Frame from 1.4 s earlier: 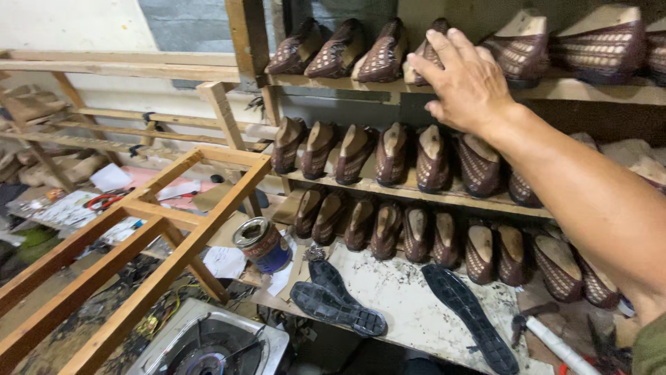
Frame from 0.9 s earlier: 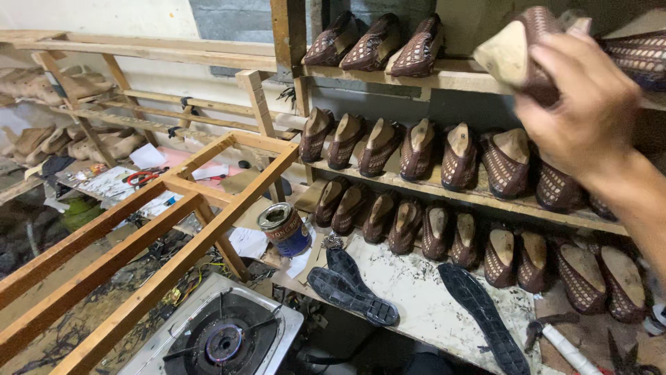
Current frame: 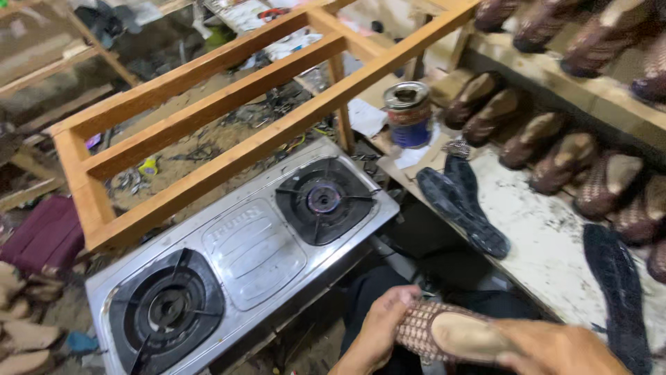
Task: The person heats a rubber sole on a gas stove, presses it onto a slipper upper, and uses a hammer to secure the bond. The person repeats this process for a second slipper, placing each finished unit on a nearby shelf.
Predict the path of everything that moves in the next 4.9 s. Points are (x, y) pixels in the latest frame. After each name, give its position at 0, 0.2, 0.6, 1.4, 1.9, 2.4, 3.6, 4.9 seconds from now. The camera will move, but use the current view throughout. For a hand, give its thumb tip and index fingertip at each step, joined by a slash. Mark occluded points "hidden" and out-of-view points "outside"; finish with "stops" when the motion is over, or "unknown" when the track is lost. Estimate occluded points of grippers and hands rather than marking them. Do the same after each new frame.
brown woven slipper upper on a wooden last: (458, 335) (463, 260) (331, 160) (379, 177) (274, 177) (384, 310) outside (422, 352)
black rubber sole: (618, 297) (618, 297) (618, 297) (618, 297) (618, 297) (618, 297) (618, 297) (435, 312)
left hand: (402, 296)/(417, 295) (394, 289)/(404, 274) (409, 297)/(409, 285) (405, 296)/(407, 286) (402, 301)/(410, 289) (341, 299)/(355, 267) outside/(445, 348) (430, 313)/(429, 286)
right hand: (507, 362)/(494, 323) (499, 272)/(503, 244) (354, 166)/(348, 147) (401, 175)/(397, 155) (294, 177)/(290, 160) (416, 300)/(394, 299) (511, 348)/(490, 328) (465, 354)/(465, 324)

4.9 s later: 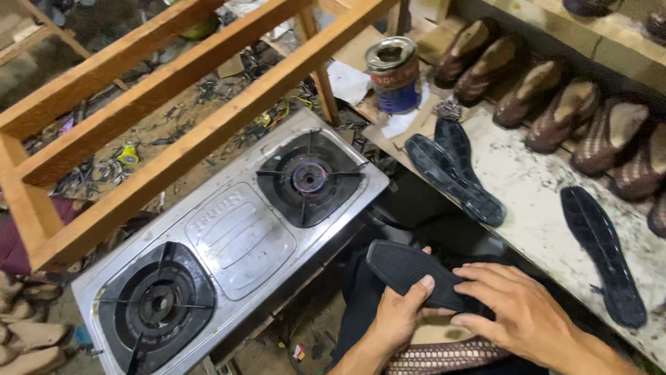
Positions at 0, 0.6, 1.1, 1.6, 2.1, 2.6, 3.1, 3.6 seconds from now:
brown woven slipper upper on a wooden last: (442, 349) (442, 349) (442, 349) (442, 349) (442, 349) (442, 349) (447, 343) outside
black rubber sole: (432, 279) (400, 147) (206, 217) (346, 134) (244, 177) (289, 136) (433, 184) (537, 365)
left hand: (427, 280)/(425, 253) (412, 275)/(413, 258) (405, 279)/(408, 264) (415, 277)/(418, 266) (416, 281)/(419, 267) (410, 277)/(413, 266) (441, 309)/(437, 280) (463, 361)/(457, 295)
right hand: (464, 318)/(463, 288) (413, 167)/(420, 157) (241, 208)/(241, 206) (354, 147)/(361, 140) (260, 188)/(267, 179) (293, 151)/(301, 140) (444, 215)/(450, 177) (546, 369)/(533, 350)

